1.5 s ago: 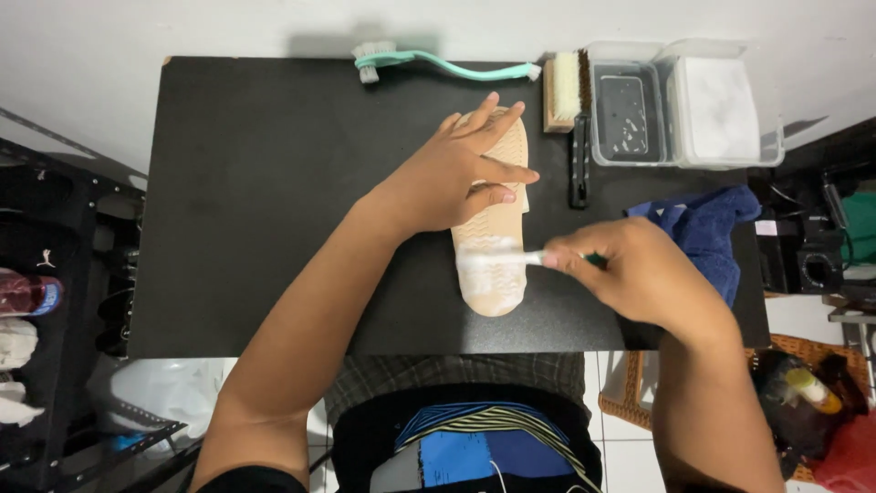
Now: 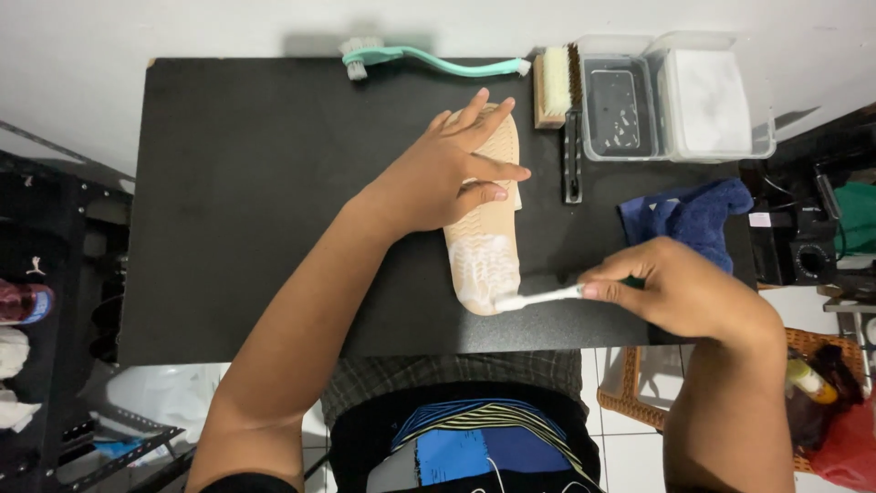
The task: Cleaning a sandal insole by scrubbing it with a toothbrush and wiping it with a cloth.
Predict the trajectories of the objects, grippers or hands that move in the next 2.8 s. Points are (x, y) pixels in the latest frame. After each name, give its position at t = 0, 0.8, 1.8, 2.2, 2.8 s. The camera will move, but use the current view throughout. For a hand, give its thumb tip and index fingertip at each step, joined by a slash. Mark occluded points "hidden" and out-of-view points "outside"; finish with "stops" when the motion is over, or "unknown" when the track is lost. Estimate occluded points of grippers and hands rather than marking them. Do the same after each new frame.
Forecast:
white toothbrush: (561, 293) (561, 248) (552, 266) (534, 254) (539, 278)
right hand: (583, 296)/(578, 298) (587, 253)/(579, 253) (580, 272)/(570, 267) (552, 263)/(540, 252) (563, 288)/(548, 274)

